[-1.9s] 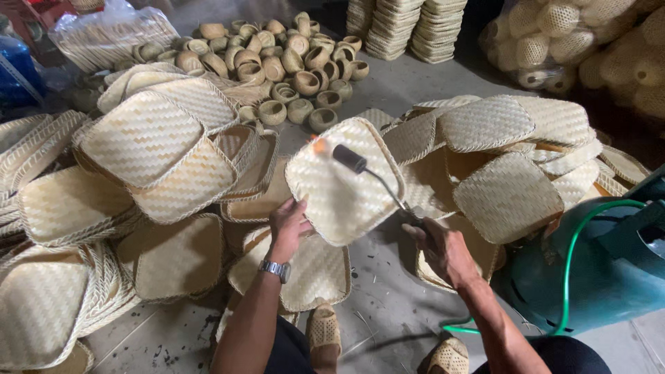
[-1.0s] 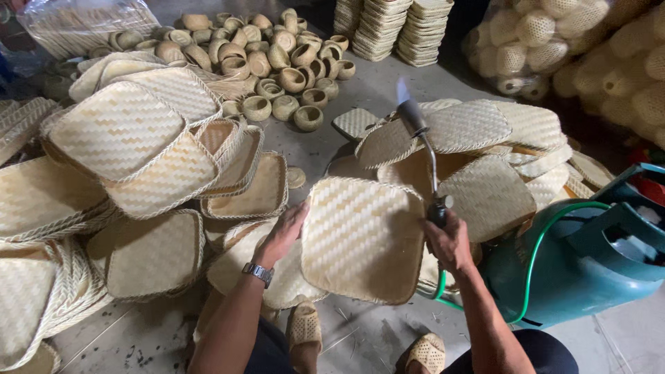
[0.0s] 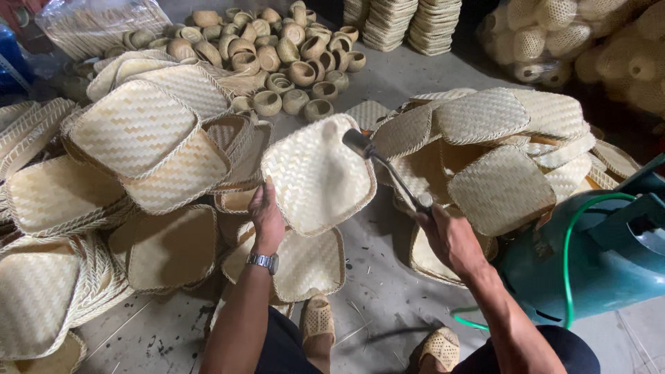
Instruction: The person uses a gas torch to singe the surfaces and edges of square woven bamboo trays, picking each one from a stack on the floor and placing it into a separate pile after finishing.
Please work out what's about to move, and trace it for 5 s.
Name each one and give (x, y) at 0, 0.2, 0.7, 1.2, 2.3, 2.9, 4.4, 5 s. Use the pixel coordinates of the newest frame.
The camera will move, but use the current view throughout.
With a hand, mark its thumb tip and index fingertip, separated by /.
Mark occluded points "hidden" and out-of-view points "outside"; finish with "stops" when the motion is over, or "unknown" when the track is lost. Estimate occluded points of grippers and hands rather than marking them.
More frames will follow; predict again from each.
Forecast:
gas torch with green hose: (391, 173) (397, 189) (391, 223) (411, 168) (399, 144) (458, 131) (397, 223) (376, 175)
square woven bamboo tray: (318, 175) (308, 167) (297, 155) (313, 167) (357, 218) (379, 187) (313, 166) (337, 186)
left hand: (265, 181)/(276, 177) (257, 184)/(267, 176) (246, 183)/(253, 172) (256, 181)/(266, 176) (323, 185)/(323, 176) (368, 243)/(344, 234) (265, 184)/(264, 176) (290, 188)/(293, 181)
right hand: (422, 221)/(432, 224) (422, 232)/(431, 234) (425, 258)/(425, 264) (439, 213)/(448, 228) (416, 210)/(428, 192) (438, 194)/(446, 193) (428, 264)/(431, 265) (413, 227)/(418, 225)

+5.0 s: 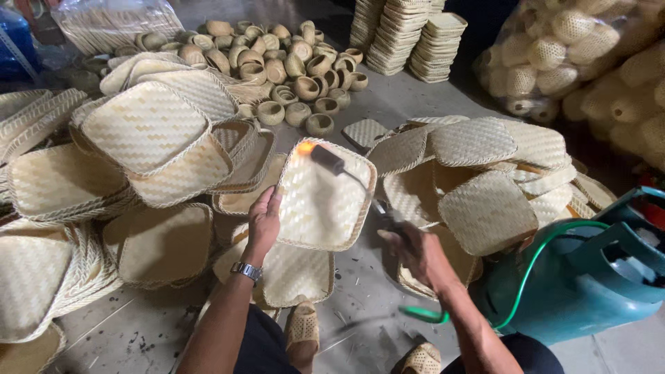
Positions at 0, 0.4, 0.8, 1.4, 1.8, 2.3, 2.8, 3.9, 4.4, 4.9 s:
gas torch with green hose: (361, 185) (440, 171) (451, 181) hidden hidden hidden hidden (358, 224) (381, 216) (356, 242)
square woven bamboo tray: (324, 194) (349, 216) (361, 229) hidden hidden hidden hidden (301, 194) (282, 180) (280, 169)
left hand: (278, 193)/(282, 186) (296, 194)/(301, 188) (352, 199)/(348, 197) (283, 222)/(283, 222) (256, 221)/(259, 222) (262, 222)/(266, 224) (249, 229)/(255, 232) (261, 196)/(269, 192) (238, 186)/(252, 175) (233, 185)/(244, 172)
right hand: (392, 236)/(397, 235) (425, 225)/(429, 227) (407, 239)/(417, 244) (360, 286)/(368, 286) (363, 289)/(371, 293) (370, 295)/(377, 302) (365, 294)/(374, 305) (395, 254)/(401, 268) (412, 249)/(413, 250) (396, 275)/(399, 281)

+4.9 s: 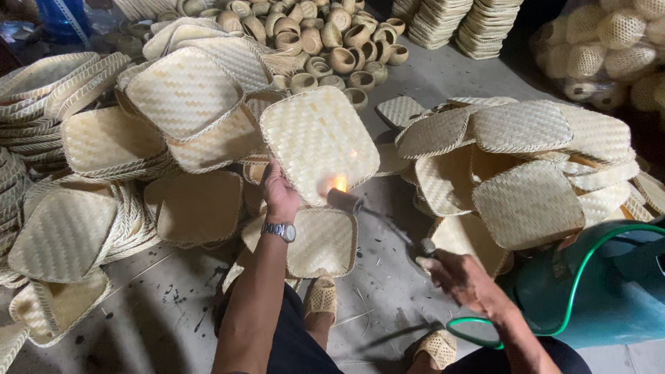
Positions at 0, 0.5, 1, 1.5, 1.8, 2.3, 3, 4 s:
gas torch with green hose: (390, 225) (437, 209) (416, 160) (491, 186) (601, 208) (573, 201) (472, 203) (398, 198)
square woven bamboo tray: (320, 145) (317, 147) (340, 162) (358, 159) (515, 79) (571, 113) stops
square woven bamboo tray: (321, 243) (321, 243) (321, 243) (321, 243) (321, 243) (321, 243) (340, 242) (349, 197)
left hand: (271, 159)/(281, 147) (259, 153)/(274, 143) (299, 157)/(312, 158) (314, 158)/(323, 153) (442, 122)/(440, 126) (313, 237)/(299, 239) (305, 248)/(303, 245) (310, 187)/(308, 188)
right hand: (430, 262)/(432, 269) (470, 244)/(476, 267) (448, 200)/(450, 217) (504, 232)/(500, 254) (574, 255)/(552, 270) (555, 250)/(540, 263) (479, 248)/(474, 260) (416, 238)/(417, 251)

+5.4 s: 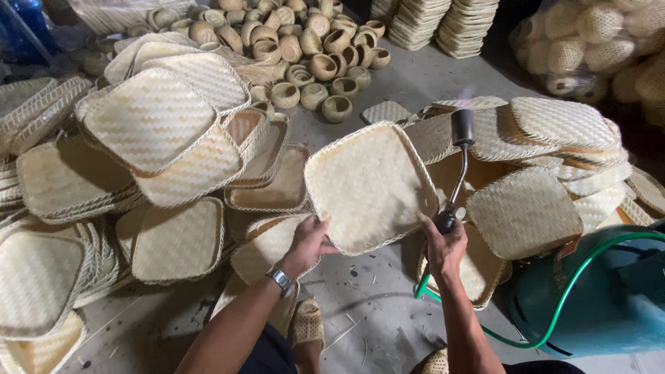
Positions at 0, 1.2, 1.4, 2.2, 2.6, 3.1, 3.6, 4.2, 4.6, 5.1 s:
gas torch with green hose: (461, 175) (365, 249) (371, 245) (398, 198) (397, 247) (379, 176) (439, 167) (388, 194) (394, 220) (386, 214)
square woven bamboo tray: (371, 188) (307, 165) (288, 160) (303, 181) (301, 183) (322, 187) (343, 212) (359, 248) (335, 208) (336, 204)
left hand: (326, 222)/(330, 222) (261, 192)/(256, 181) (249, 196)/(244, 180) (246, 186)/(246, 183) (244, 190)/(245, 186) (263, 187)/(266, 181) (277, 194)/(285, 189) (358, 208)/(352, 209) (313, 208)/(316, 210) (293, 205)/(301, 200)
right hand: (425, 219)/(433, 224) (394, 282)/(402, 292) (403, 279)/(411, 285) (421, 234)/(431, 237) (432, 279)/(429, 273) (402, 215)/(402, 213) (421, 220)/(433, 226) (375, 254)/(390, 243) (408, 258)/(411, 281) (410, 255)/(411, 277)

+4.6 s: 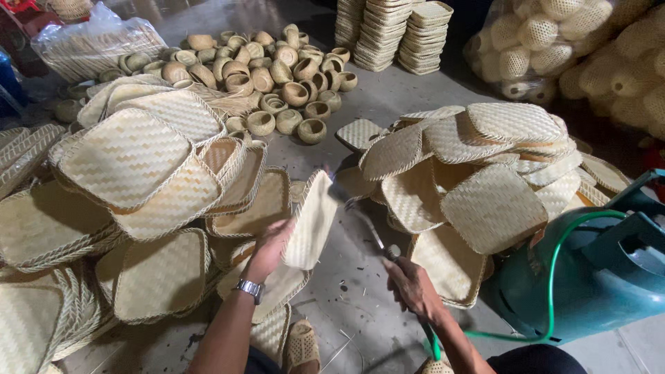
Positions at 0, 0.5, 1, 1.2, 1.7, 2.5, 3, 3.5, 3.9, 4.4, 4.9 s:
gas torch with green hose: (369, 226) (360, 222) (344, 229) (343, 233) (343, 247) (382, 193) (375, 224) (358, 203) (327, 233) (354, 190) (500, 200)
square woven bamboo tray: (310, 220) (310, 216) (309, 207) (301, 202) (275, 186) (268, 186) (254, 178) (276, 184) (271, 179) (288, 189) (356, 131)
left hand: (292, 223)/(295, 225) (271, 223)/(279, 217) (263, 218)/(273, 213) (256, 216)/(266, 208) (234, 210)/(245, 197) (216, 214)/(227, 198) (207, 212)/(218, 194) (229, 208)/(240, 194) (231, 207)/(238, 193) (239, 209)/(250, 197) (322, 165)/(324, 146)
right hand: (385, 262)/(391, 284) (387, 258)/(391, 281) (376, 265)/(382, 286) (370, 269)/(376, 290) (370, 285)/(375, 298) (408, 212)/(418, 226) (402, 253)/(415, 270) (386, 232)/(396, 256) (368, 259)/(369, 266) (379, 225)/(388, 244) (488, 255)/(475, 273)

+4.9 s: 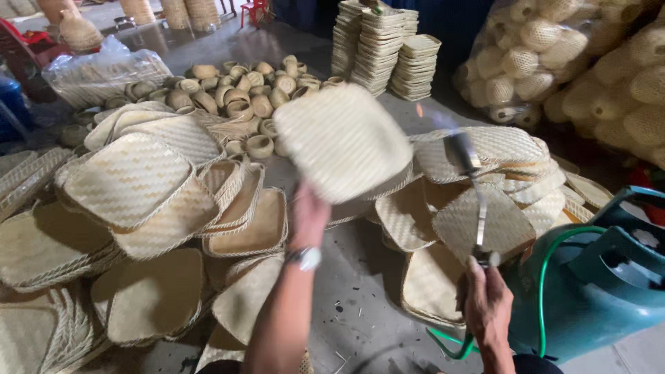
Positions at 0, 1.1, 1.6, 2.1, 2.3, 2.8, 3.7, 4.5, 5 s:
gas torch with green hose: (480, 206) (381, 243) (376, 248) (378, 238) (355, 269) (367, 265) (383, 236) (385, 258) (378, 231)
square woven bamboo tray: (342, 142) (468, 143) stops
square woven bamboo tray: (166, 220) (166, 220) (171, 218) (268, 212) (264, 203) (270, 201) (293, 216) (291, 228) (285, 237)
left hand: (312, 175)/(313, 157) (228, 258)/(229, 268) (195, 229)/(191, 232) (260, 225)/(264, 228) (258, 226)/(261, 232) (258, 231)/(262, 227) (265, 243)/(270, 241) (257, 247)/(257, 246) (257, 244)/(256, 245)
right hand: (470, 259)/(460, 276) (399, 284)/(406, 304) (394, 287)/(402, 305) (394, 279)/(402, 295) (388, 303)/(396, 312) (403, 297)/(404, 298) (416, 273)/(421, 274) (409, 281)/(422, 299) (400, 256)/(415, 279)

